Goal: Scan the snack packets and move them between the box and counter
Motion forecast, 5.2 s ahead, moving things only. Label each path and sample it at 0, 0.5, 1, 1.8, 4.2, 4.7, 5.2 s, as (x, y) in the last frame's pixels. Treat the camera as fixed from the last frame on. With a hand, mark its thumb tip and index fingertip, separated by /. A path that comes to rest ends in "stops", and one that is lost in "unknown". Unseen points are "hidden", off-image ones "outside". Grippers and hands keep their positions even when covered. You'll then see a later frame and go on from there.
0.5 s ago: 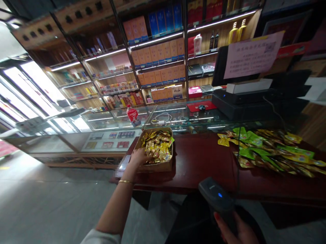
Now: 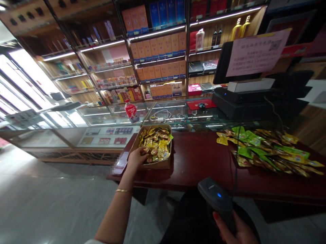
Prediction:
gold snack packet: (146, 151) (151, 144) (188, 163) (188, 162) hidden hidden hidden
gold snack packet: hidden hidden hidden hidden hidden (159, 148) (190, 162)
left hand: (146, 155)/(145, 149) (151, 154)/(157, 147) (185, 172)/(191, 162) (184, 171)/(189, 160) (152, 150)/(147, 147) (162, 151)/(159, 143) (192, 169)/(190, 155)

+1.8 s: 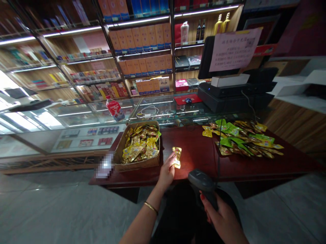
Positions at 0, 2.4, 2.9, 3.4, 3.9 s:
handheld barcode scanner: (203, 184) (203, 184) (207, 185) (210, 186) (206, 181)
gold snack packet: hidden hidden (147, 146) (178, 157) (178, 157)
left hand: (173, 167)/(177, 155) (140, 149)/(135, 146) (150, 149)/(146, 142) (180, 164)/(178, 150) (180, 164)/(173, 147)
right hand: (202, 196)/(200, 196) (202, 201)/(201, 204) (204, 203)/(205, 205) (208, 202)/(209, 205) (204, 194)/(206, 204)

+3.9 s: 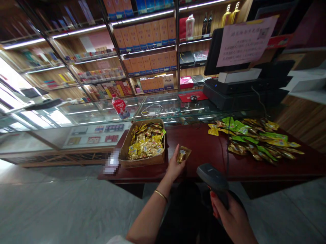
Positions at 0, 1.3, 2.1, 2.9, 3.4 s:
handheld barcode scanner: (213, 180) (222, 183) (213, 182) (212, 186) (208, 181)
gold snack packet: hidden (156, 133) (185, 156) (180, 154) (182, 155)
left hand: (185, 161)/(178, 145) (157, 137)/(158, 130) (189, 159)/(184, 152) (179, 153)/(179, 150) (181, 155)/(178, 145)
right hand: (211, 193)/(213, 202) (222, 198)/(221, 205) (211, 196)/(212, 200) (211, 201)/(210, 203) (207, 194)/(207, 194)

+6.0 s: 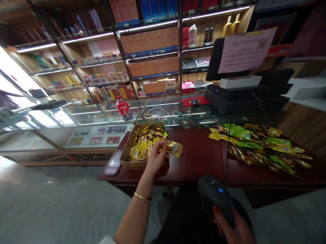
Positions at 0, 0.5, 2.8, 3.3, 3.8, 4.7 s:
gold snack packet: (174, 148) (188, 164) hidden hidden hidden hidden
yellow snack packet: hidden hidden hidden (153, 140) (168, 144) (187, 158)
left hand: (169, 151)/(167, 145) (184, 162)/(185, 161) (162, 151)/(163, 146) (153, 145)/(155, 138) (166, 150)/(164, 140) (186, 168)/(184, 152)

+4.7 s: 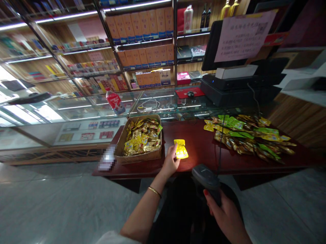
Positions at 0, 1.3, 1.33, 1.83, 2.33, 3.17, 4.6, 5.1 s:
handheld barcode scanner: (206, 179) hidden hidden (191, 146) (200, 145) (200, 146) (203, 148) (203, 150)
yellow snack packet: (180, 149) (222, 142) stops
gold snack packet: hidden hidden hidden hidden hidden (127, 132) (182, 130) (184, 132)
left hand: (179, 159)/(178, 143) (211, 140)/(210, 131) (205, 140)/(205, 130) (137, 145)/(141, 140) (139, 148)/(139, 150) (128, 133)/(130, 130) (183, 132)/(182, 126) (186, 133)/(183, 130)

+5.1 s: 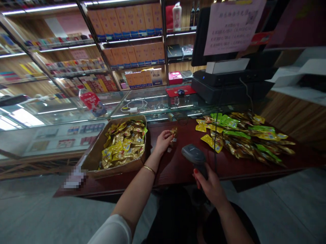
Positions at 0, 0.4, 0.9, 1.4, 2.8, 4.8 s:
handheld barcode scanner: (195, 157) (201, 157) (207, 158) (198, 149) (190, 157) (207, 154)
gold snack packet: (173, 136) (201, 129) hidden hidden hidden hidden
left hand: (175, 137)/(172, 133) (203, 135)/(201, 134) (184, 128)/(184, 127) unknown

